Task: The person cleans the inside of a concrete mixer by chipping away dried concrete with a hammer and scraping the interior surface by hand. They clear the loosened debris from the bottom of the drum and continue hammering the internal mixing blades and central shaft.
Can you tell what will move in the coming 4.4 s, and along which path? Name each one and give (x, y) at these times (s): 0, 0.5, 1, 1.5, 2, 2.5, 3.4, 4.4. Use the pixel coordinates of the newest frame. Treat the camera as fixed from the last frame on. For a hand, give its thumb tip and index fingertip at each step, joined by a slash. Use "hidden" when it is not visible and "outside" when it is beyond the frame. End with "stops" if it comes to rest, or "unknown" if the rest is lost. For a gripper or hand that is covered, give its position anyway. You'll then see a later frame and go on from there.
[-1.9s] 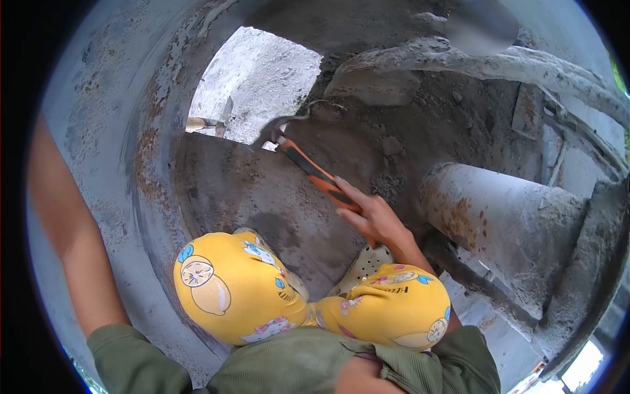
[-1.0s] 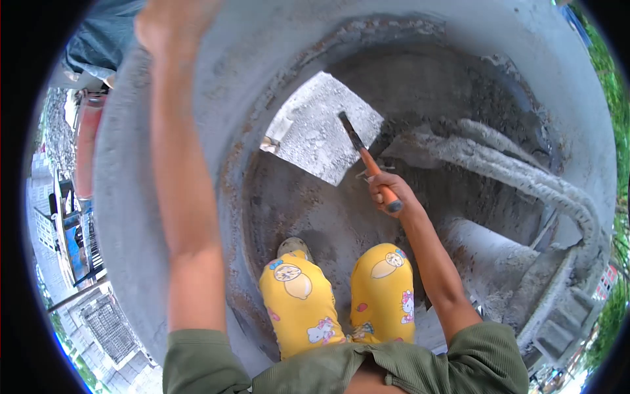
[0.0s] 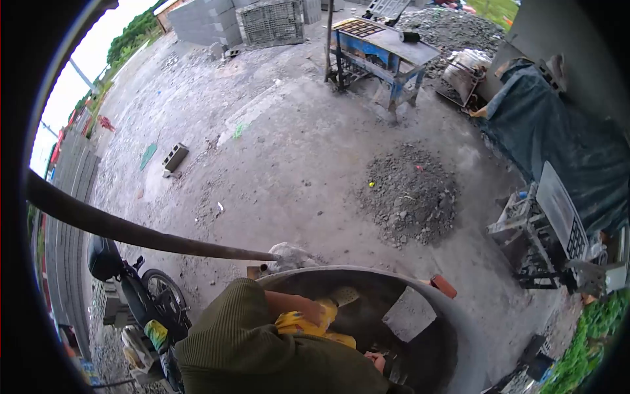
orange and black claw hammer: (379, 359) (398, 346) (391, 378) (379, 389) (381, 383) (364, 382) outside outside
left hand: (328, 329)/(327, 316) (327, 333)/(322, 320) (339, 332)/(332, 323) (342, 326)/(333, 317) (336, 318)/(328, 314) (329, 304)/(323, 304) (373, 323)/(369, 317) (354, 324)/(349, 316)
right hand: (373, 356)/(375, 356) (396, 346)/(394, 345) (382, 388)/(386, 386) (373, 386)/(370, 387) (367, 387)/(366, 389) outside outside (270, 392)/(270, 390)

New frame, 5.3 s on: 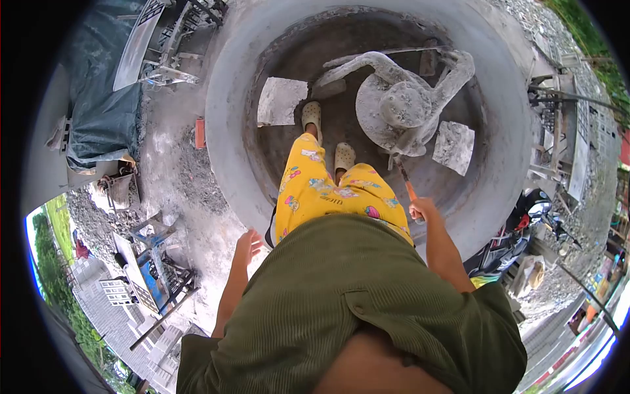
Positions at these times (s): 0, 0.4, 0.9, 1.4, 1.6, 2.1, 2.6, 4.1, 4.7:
orange and black claw hammer: (408, 186) (399, 182) (400, 184) (371, 167) (344, 147) (310, 57) outside (425, 29) (427, 27)
left hand: (252, 228)/(256, 231) (239, 247)/(246, 248) (220, 202)/(226, 198) (232, 167)/(234, 171) (216, 141)/(215, 143) (251, 30)/(245, 28) outside outside outside
right hand: (410, 211)/(411, 211) (404, 204)/(401, 181) (403, 203)/(400, 200) (376, 190)/(376, 192) (348, 170)/(351, 169) (311, 79)/(315, 74) outside (410, 22)/(413, 25) (413, 21)/(415, 24)

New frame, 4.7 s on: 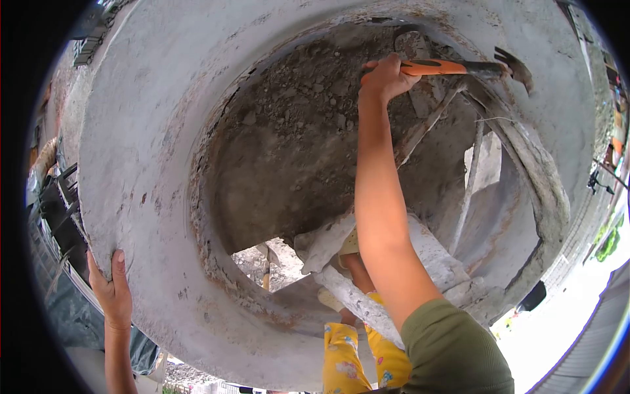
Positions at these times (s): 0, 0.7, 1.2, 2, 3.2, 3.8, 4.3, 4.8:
orange and black claw hammer: (438, 67) (390, 68) (356, 89) (304, 124) (300, 85) (273, 182) (319, 199) (298, 207)
left hand: (114, 253)/(104, 237) (113, 255)/(101, 238) (115, 252)/(103, 236) (113, 249)/(100, 236) (117, 248)/(99, 234) (117, 246)/(95, 225) (120, 231)/(94, 210) (119, 229)/(93, 205)
right hand: (391, 56)/(398, 59) (352, 68)/(356, 69) (342, 113)/(352, 109) (307, 138)/(318, 119) (284, 97)/(309, 79) (285, 205)/(289, 178) (318, 216)/(322, 212) (297, 226)/(303, 220)

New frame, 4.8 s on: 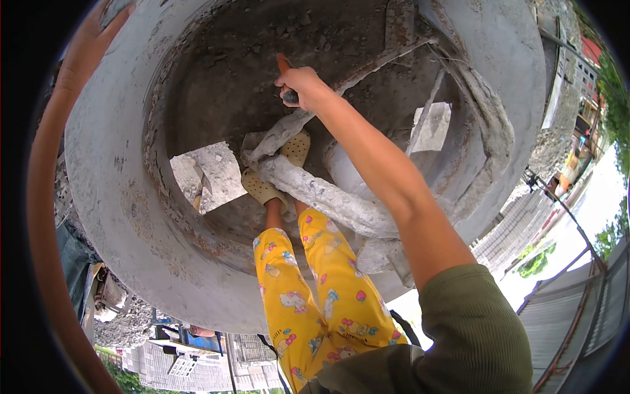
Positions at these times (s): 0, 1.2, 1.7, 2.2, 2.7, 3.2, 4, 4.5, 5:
orange and black claw hammer: (283, 66) (239, 64) (353, 26) (241, 56) (315, 49) (277, 63) (284, 78) (277, 69) (286, 69)
right hand: (276, 84)/(282, 81) (216, 76)/(225, 69) (315, 24)/(331, 21) (234, 74)/(242, 62) (272, 54)/(295, 50) (262, 80)/(267, 78) (266, 94)/(266, 96) (251, 82)/(251, 86) (263, 79)/(263, 81)

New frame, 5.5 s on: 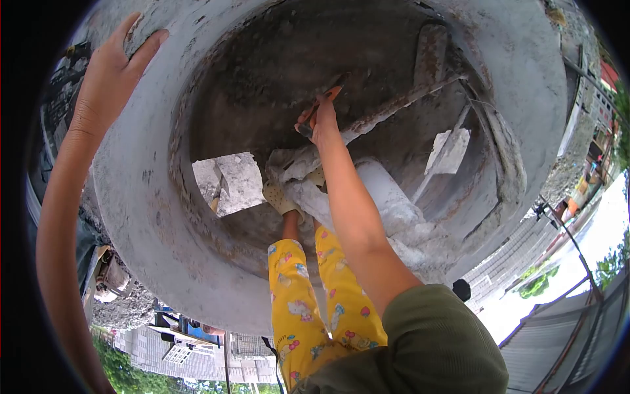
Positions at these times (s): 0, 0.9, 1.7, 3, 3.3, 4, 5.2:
orange and black claw hammer: (328, 98) (246, 92) (279, 114) hidden hidden (222, 121) hidden
left hand: (159, 37)/(135, 19) (151, 45)/(128, 23) (193, 140)/(160, 104) unknown
right hand: (317, 99)/(313, 103) (233, 122)/(259, 95) (269, 133)/(292, 110) unknown

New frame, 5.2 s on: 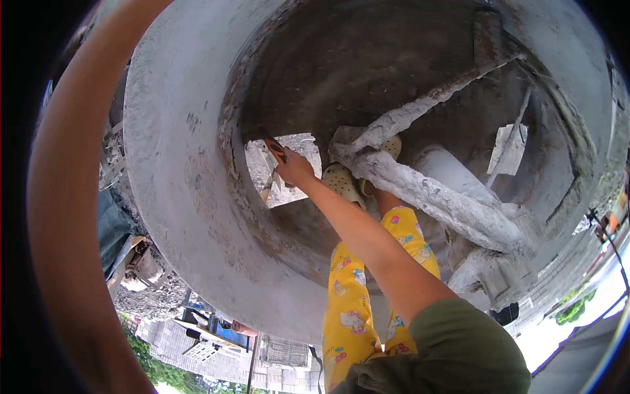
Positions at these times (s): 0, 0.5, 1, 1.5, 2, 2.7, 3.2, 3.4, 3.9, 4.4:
orange and black claw hammer: hidden hidden (280, 135) (397, 12) (296, 47) (343, 17) (282, 84) (295, 81) (283, 90) (358, 21)

